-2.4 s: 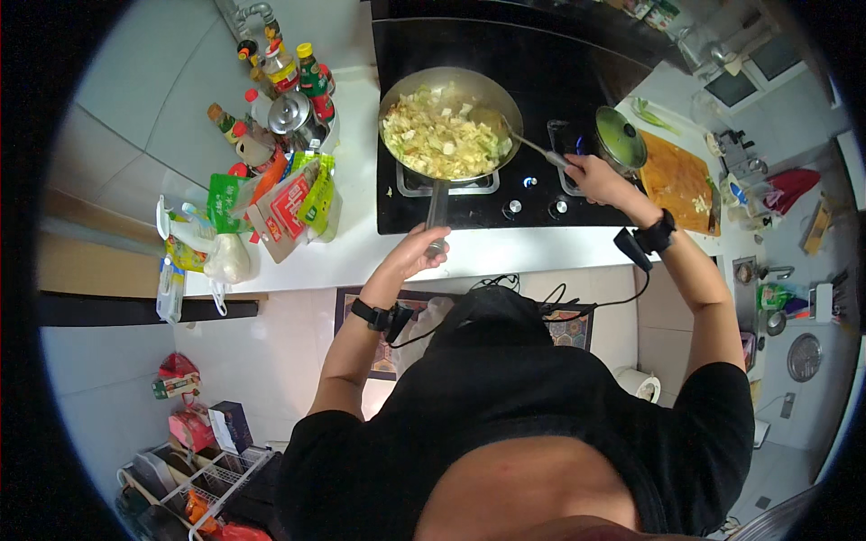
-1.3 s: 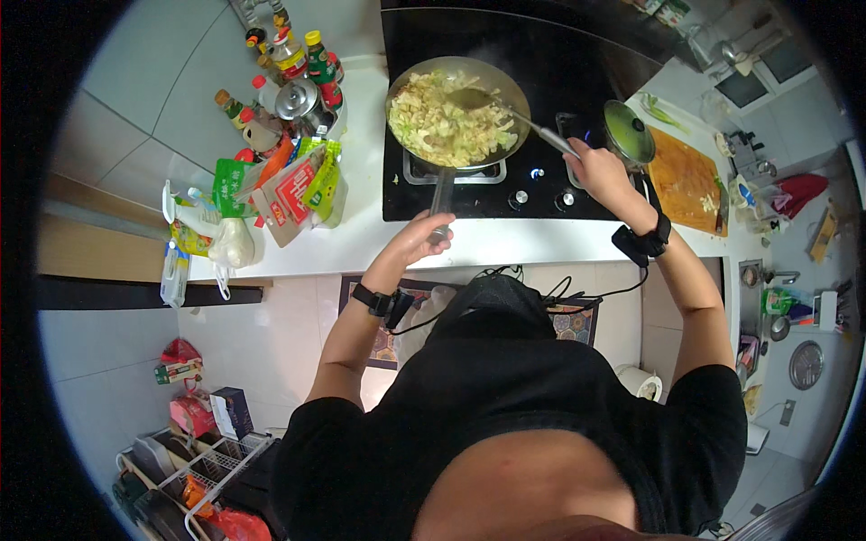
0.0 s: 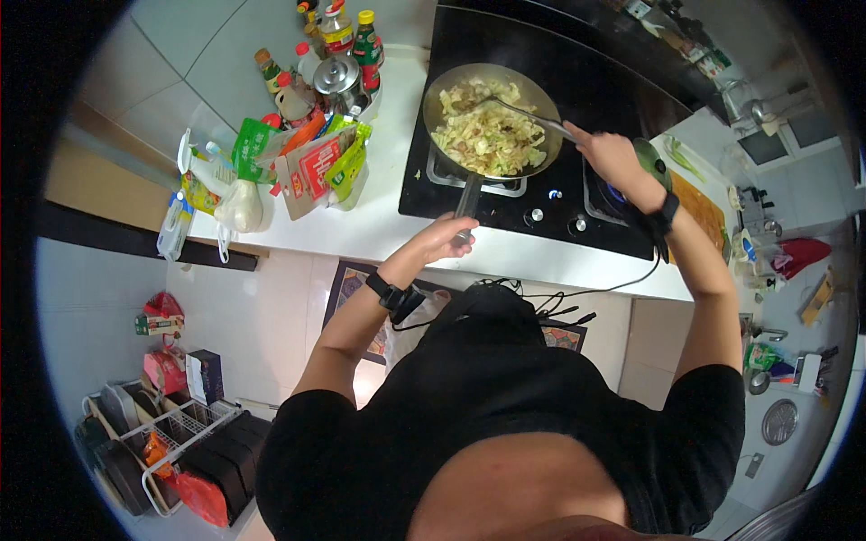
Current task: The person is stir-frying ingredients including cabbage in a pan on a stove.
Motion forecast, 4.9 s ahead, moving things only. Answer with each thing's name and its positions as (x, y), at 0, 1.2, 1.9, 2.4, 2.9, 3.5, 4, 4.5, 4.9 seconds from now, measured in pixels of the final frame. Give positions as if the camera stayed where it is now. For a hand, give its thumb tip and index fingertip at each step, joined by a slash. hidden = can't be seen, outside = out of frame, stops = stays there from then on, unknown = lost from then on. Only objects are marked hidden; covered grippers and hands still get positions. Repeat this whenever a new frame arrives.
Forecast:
metal spatula: (521, 112) (554, 126) (542, 184) (518, 144) (546, 132) (525, 145) (556, 119) (547, 176) (547, 158)
right hand: (585, 147)/(565, 122) (573, 148)/(572, 150) (577, 236)/(579, 213) (598, 152)/(569, 142) (596, 179)/(588, 159) (565, 198)/(563, 178) (580, 152)/(583, 150) (596, 229)/(597, 209) (582, 202)/(582, 187)

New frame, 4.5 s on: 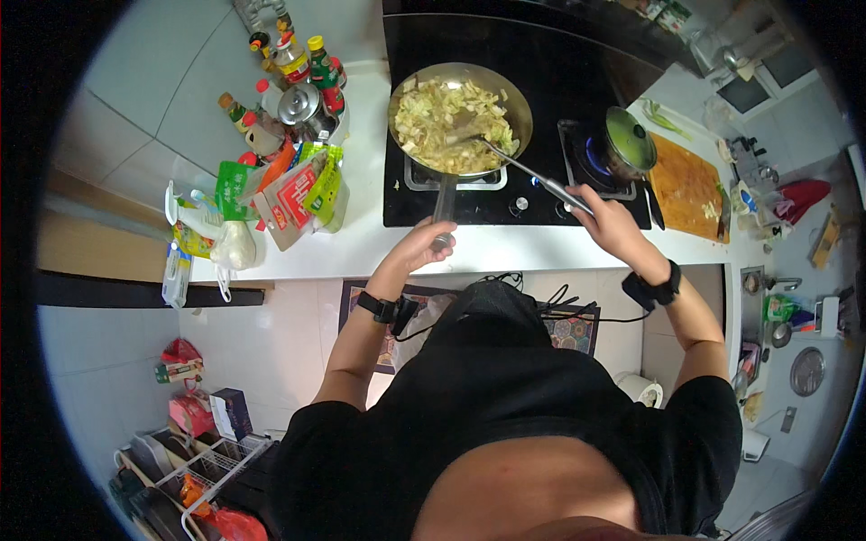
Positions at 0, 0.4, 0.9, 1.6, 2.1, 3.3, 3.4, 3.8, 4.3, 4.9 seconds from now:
metal spatula: (516, 164) (515, 145) (506, 114) (504, 151) (488, 91) (502, 122) (494, 146) (497, 126) (509, 145) (494, 128)
right hand: (576, 208)/(574, 187) (560, 182)/(557, 167) (529, 136)/(531, 136) (552, 187)/(546, 168) (516, 111)/(520, 102) (564, 145)/(557, 129) (561, 158)/(552, 146) (542, 156)/(540, 137) (593, 175)/(568, 152) (542, 162)/(536, 140)

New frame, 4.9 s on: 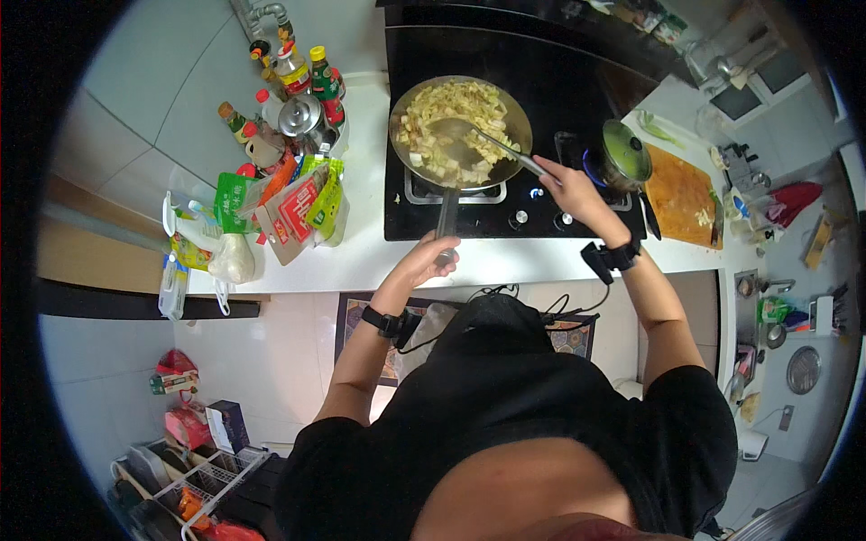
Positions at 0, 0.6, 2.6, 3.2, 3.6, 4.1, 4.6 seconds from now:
metal spatula: (497, 143) (505, 151) (555, 135) (508, 127) (497, 127) (518, 183) (534, 125)
right hand: (542, 176)/(536, 155) (537, 188)/(537, 167) (595, 162)/(594, 150) (552, 147)/(551, 134) (527, 148)/(524, 157) (570, 220)/(565, 193) (564, 154)/(564, 144)

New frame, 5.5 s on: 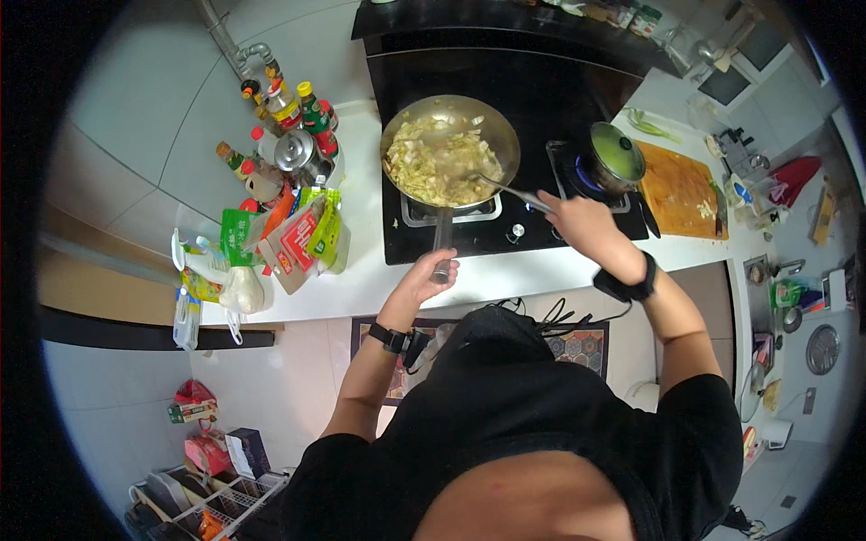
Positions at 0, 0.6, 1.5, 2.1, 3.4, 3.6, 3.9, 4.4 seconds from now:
metal spatula: (503, 188) (476, 151) (489, 146) (497, 180) (487, 156) (513, 153) (491, 156) (482, 159)
right hand: (552, 216)/(544, 192) (511, 169)/(508, 171) (519, 162)/(516, 169) (550, 207)/(538, 186) (531, 176)/(520, 158) (570, 172)/(555, 153) (538, 176)/(528, 163) (537, 170)/(521, 154)

